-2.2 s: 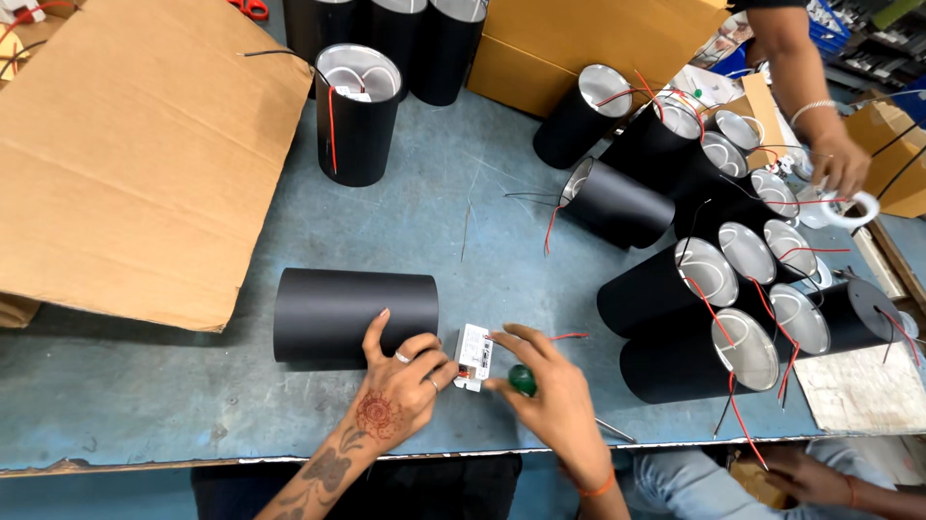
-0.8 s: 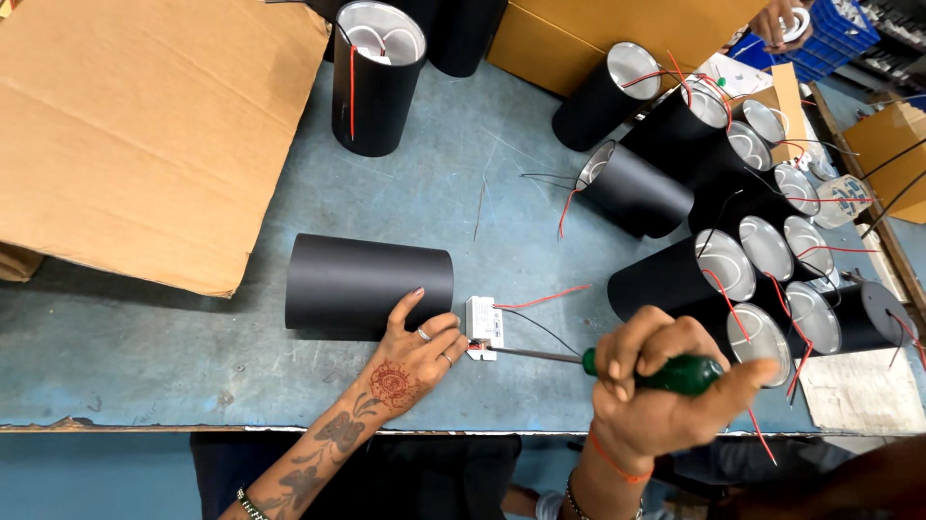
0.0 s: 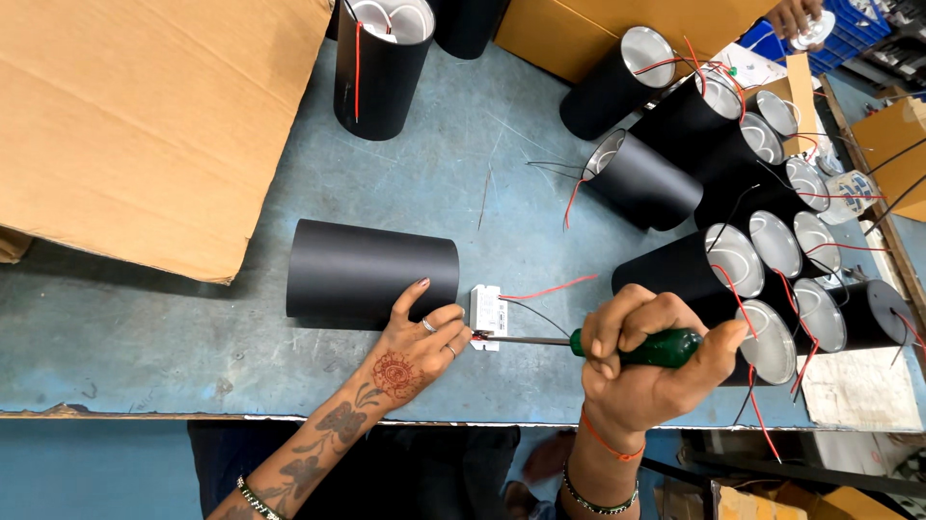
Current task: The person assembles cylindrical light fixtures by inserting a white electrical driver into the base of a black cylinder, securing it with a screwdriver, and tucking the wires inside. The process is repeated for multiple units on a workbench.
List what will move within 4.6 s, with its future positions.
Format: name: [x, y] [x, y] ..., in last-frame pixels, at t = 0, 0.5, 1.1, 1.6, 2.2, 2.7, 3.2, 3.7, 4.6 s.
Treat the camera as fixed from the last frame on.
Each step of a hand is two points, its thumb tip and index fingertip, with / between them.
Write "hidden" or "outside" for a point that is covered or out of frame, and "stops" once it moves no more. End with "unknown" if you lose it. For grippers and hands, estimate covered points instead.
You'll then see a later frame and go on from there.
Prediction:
black cylindrical light housing: [372, 272] [367, 270] [373, 270] [367, 274] [362, 259] [456, 292] [412, 307] [397, 309] [457, 295]
white driver with red and black wires: [489, 316] [485, 315] [491, 313] [492, 317] [486, 313] [536, 265] [394, 268] [405, 281] [416, 302]
green-handled screwdriver: [586, 342] [572, 342] [649, 320] [618, 284] stops
left hand: [454, 340]/[466, 333] [461, 336]/[469, 328] [455, 335]/[469, 325] [453, 345]/[490, 320] [377, 306]/[449, 215] [473, 325]/[417, 216] [372, 293]/[404, 194] [383, 301]/[439, 263] [396, 314]/[426, 222]
right hand: [751, 336]/[632, 360] [717, 331]/[617, 361] [803, 323]/[719, 344] [648, 317]/[648, 313] [463, 328]/[503, 277] [537, 293]/[551, 277] [476, 318]/[493, 308] [438, 307]/[444, 287] [631, 333]/[634, 329]

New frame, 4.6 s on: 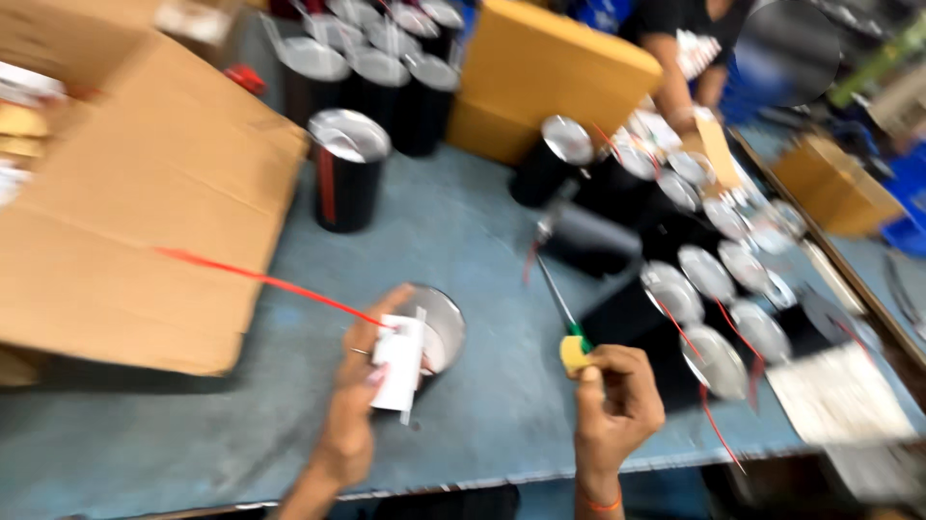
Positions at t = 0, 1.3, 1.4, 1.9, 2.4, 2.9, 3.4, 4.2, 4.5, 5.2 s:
black cylindrical light housing: [420, 344] [479, 345] [464, 353] [428, 389] [428, 389] [421, 406] [406, 407] [399, 390] [395, 376] [393, 337]
white driver with red and black wires: [398, 363] [514, 379] [523, 384] [503, 363] [501, 349] [476, 355] [444, 358] [432, 380] hidden hidden
left hand: [381, 374]/[399, 298] [498, 413]/[525, 318] [503, 420]/[541, 321] [426, 419]/[417, 248] [397, 353]/[398, 329] [432, 372]/[442, 317] [414, 372]/[427, 335] [369, 377]/[365, 354] [373, 393]/[369, 376] [363, 385]/[364, 370]
right hand: [587, 360]/[588, 356] [678, 474]/[661, 443] [634, 436]/[648, 382] [514, 397]/[526, 336] [509, 375]/[528, 313] [485, 385]/[496, 326] [446, 387]/[445, 353] [451, 378]/[454, 363] [449, 384]/[458, 371] [442, 359]/[459, 340]

